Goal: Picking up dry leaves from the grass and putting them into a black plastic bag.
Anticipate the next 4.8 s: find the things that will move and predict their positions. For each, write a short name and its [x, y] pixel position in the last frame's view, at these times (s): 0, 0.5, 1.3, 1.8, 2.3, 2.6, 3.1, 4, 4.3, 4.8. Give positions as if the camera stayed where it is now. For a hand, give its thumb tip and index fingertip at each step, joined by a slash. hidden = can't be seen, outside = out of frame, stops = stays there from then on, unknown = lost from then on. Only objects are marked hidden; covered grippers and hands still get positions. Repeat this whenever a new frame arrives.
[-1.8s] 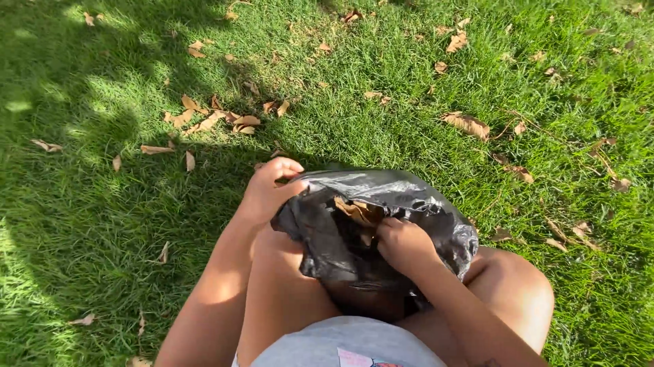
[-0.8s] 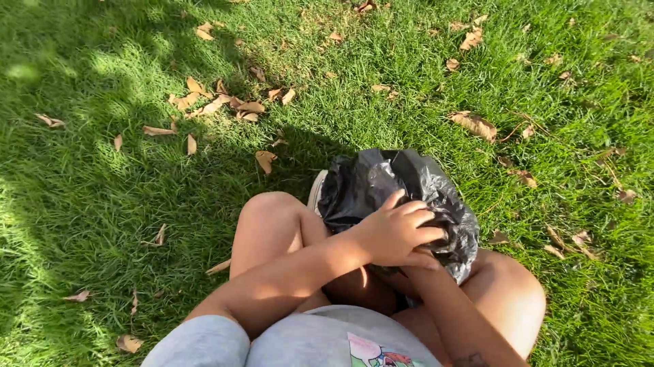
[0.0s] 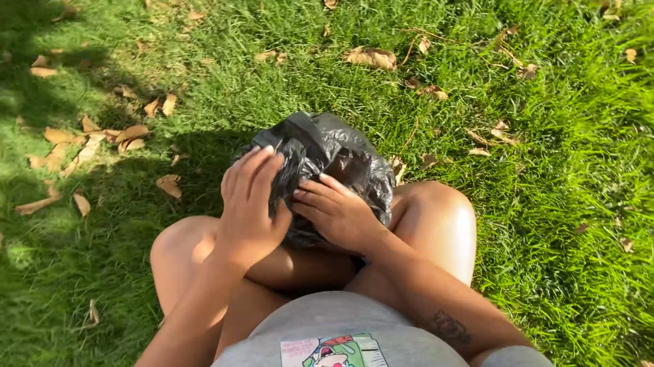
black plastic bag: [319, 173] [318, 166] [308, 168] [326, 163] [313, 167] [314, 158] [292, 171] [294, 204] [297, 206] [279, 194]
small dark brown leaf: [429, 160] [429, 160] [429, 160] [429, 160] [429, 160] [429, 160] [429, 160] [428, 157] [409, 121] hidden
left hand: [280, 200]/[277, 157] [339, 204]/[330, 203] [298, 198]/[313, 206] unknown
right hand: [312, 222]/[296, 206] [300, 234]/[292, 228] [301, 236]/[292, 231] [309, 219]/[312, 225] [308, 208]/[300, 205] [322, 192]/[320, 183] [341, 229]/[349, 158] [434, 159]/[422, 156] [402, 134]/[399, 129] [325, 191]/[308, 157]

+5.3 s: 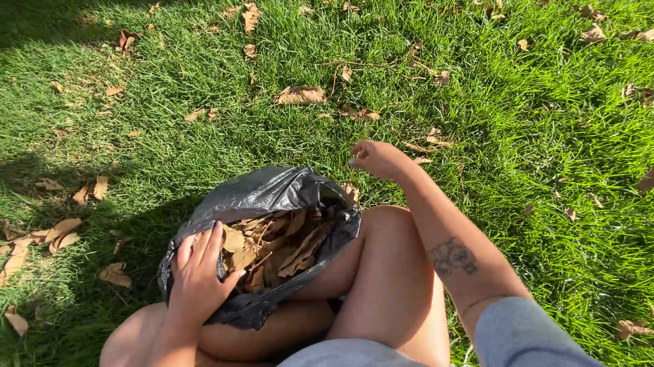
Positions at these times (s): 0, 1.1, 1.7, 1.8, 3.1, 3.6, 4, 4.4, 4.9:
black plastic bag: [261, 245] [259, 228] [258, 227] [260, 220] [262, 235] [265, 233] [262, 232] [265, 233] [255, 233]
pale crumpled dry leaf: [350, 193] [424, 188] [554, 242] hidden hidden hidden hidden hidden hidden
small pointed tan leaf: [422, 160] [422, 160] [422, 160] [422, 160] [422, 160] [418, 155] [413, 149] [348, 167] [286, 228]
left hand: [240, 275]/[218, 224] [241, 262]/[219, 219] [235, 258]/[216, 217] [234, 255]/[216, 215] [241, 263]/[218, 220] [240, 263]/[216, 225] [241, 256]/[219, 215] [238, 253]/[218, 212] [229, 250]/[204, 210]
right hand: [349, 175]/[348, 157] [285, 239]/[265, 213] [407, 195]/[401, 177] [478, 192]/[486, 174] [360, 159]/[360, 152] [425, 163]/[417, 159] [417, 165]/[417, 157] [359, 183]/[359, 181] [338, 196]/[327, 186]

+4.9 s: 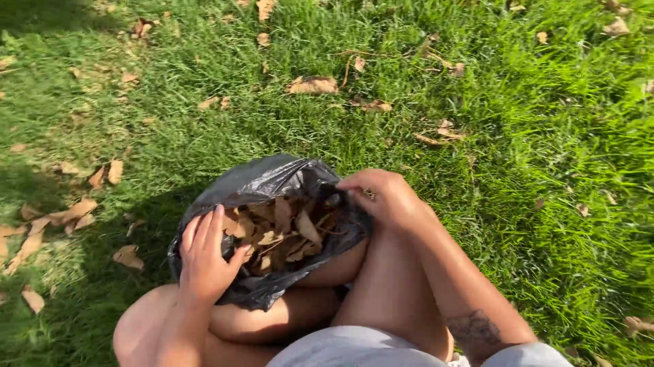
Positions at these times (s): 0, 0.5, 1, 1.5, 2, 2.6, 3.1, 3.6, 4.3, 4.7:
thin rolled dry leaf: [429, 140] [429, 140] [429, 140] [429, 140] [426, 137] [257, 233] [266, 255] stops
left hand: [244, 247]/[220, 206] [239, 245]/[212, 205] [238, 243]/[210, 205] [235, 245]/[209, 206] [236, 245]/[210, 211] [238, 242]/[212, 205] [235, 244]/[210, 208] [239, 244]/[216, 210] [231, 240]/[208, 207] [228, 244]/[214, 217]
right hand: [357, 192]/[345, 182] [408, 174]/[409, 162] [333, 167]/[327, 160] [349, 169]/[343, 155] [423, 138]/[423, 133] [274, 234]/[263, 221] [398, 133]/[397, 124] [442, 135]/[446, 122] [280, 206]/[273, 197] [288, 203]/[280, 196]

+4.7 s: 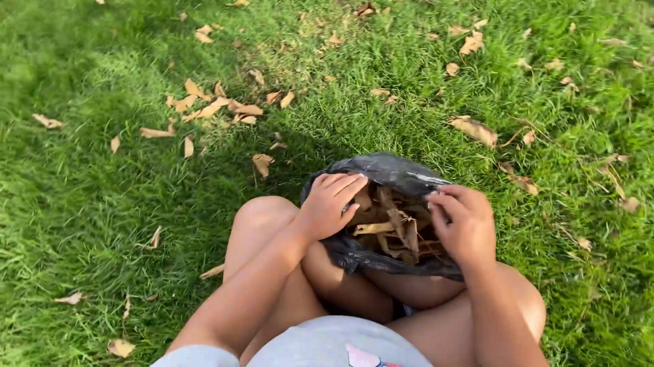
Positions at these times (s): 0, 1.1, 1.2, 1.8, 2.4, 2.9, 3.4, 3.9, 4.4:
black plastic bag: [386, 216] [377, 231] [374, 235] [378, 227] [384, 228] [386, 227] [383, 236] [383, 234] [383, 223]
curled brown leaf: [263, 163] [280, 141] [310, 137] [398, 219] hidden hidden hidden hidden hidden
small dry leaf scrap: [278, 145] [278, 145] [278, 145] [278, 145] [278, 145] [278, 145] [276, 150] [271, 151] [363, 226]
left hand: [355, 207]/[363, 179] [283, 145]/[287, 136] [309, 144]/[313, 134] [384, 236]/[394, 220] [372, 216]/[379, 207] [231, 153]/[232, 143] [275, 152]/[277, 138] [267, 150]/[271, 147] [362, 221]/[375, 207]
right hand: [428, 208]/[427, 198] [430, 218]/[440, 195] [429, 219]/[440, 196] [433, 211]/[442, 189] [437, 212]/[442, 193] [444, 210]/[451, 191] [444, 214]/[452, 195] [444, 214]/[452, 195] [442, 209]/[449, 188]

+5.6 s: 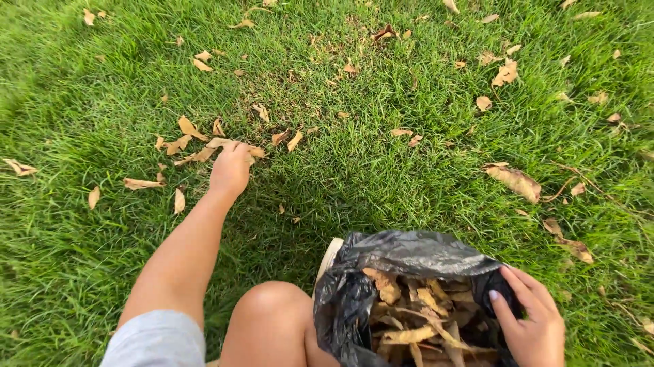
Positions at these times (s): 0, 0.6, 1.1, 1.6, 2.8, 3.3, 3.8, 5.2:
black plastic bag: [414, 304] [412, 310] [419, 307] [418, 315] [434, 310] [443, 291] [423, 305] [421, 316]
bunch of broad dry leaves: [250, 152] [448, 354] [448, 324] [451, 343] stops
narrow tan leaf: outside outside outside outside outside [233, 343] [209, 334] hidden
small oval tan leaf: [179, 201] [179, 201] [179, 201] [179, 201] [179, 201] [179, 201] [179, 201] [192, 210]
left hand: [247, 163]/[249, 151] [397, 351]/[417, 344] [418, 330]/[440, 315] [385, 262]/[394, 245] [216, 261]/[218, 247] [228, 334]/[230, 321] [201, 342]/[202, 331] [197, 221]/[201, 212]
right hand: [495, 293]/[506, 269] [489, 296]/[502, 267] [488, 300]/[500, 269] [491, 299]/[513, 267] [482, 311]/[527, 274] [490, 295]/[526, 269] [483, 305]/[519, 271] [497, 326]/[521, 296]

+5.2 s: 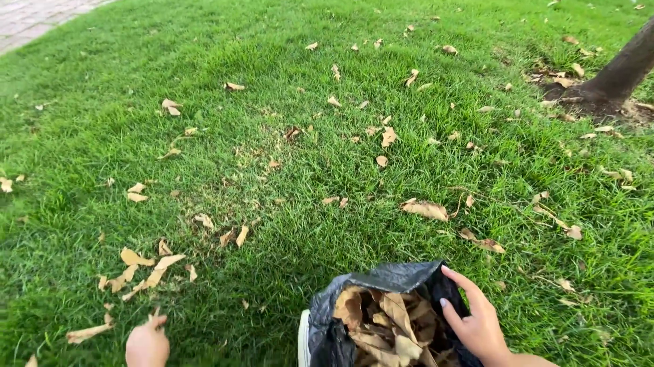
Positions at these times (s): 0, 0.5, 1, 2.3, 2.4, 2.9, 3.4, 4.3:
black plastic bag: [388, 321] [398, 331] [399, 323] [399, 329] [396, 330] [397, 333] [395, 309] [395, 317]
small oval tan leaf: [155, 317] [379, 318] [378, 324] [378, 324] [378, 324] hidden hidden hidden
rolled tan leaf: [89, 332] [89, 332] [89, 332] [208, 279] [294, 290] [386, 333] hidden hidden
long pale dry leaf: [156, 273] [156, 273] [156, 273] [156, 273] [156, 273] [156, 273] [160, 271] [228, 265]
left hand: [163, 327]/[166, 316] [366, 346]/[385, 330] [226, 292]/[225, 279] [239, 310]/[243, 303] [313, 337]/[318, 329] [322, 308]/[324, 298] [160, 292]/[140, 273] [215, 295]/[208, 287]
right hand: [444, 303]/[448, 270] [452, 293]/[456, 262] [450, 288]/[456, 256] [447, 290]/[451, 260] [448, 288]/[455, 258] [451, 292]/[459, 263] [461, 304]/[467, 277] [458, 302]/[463, 275]

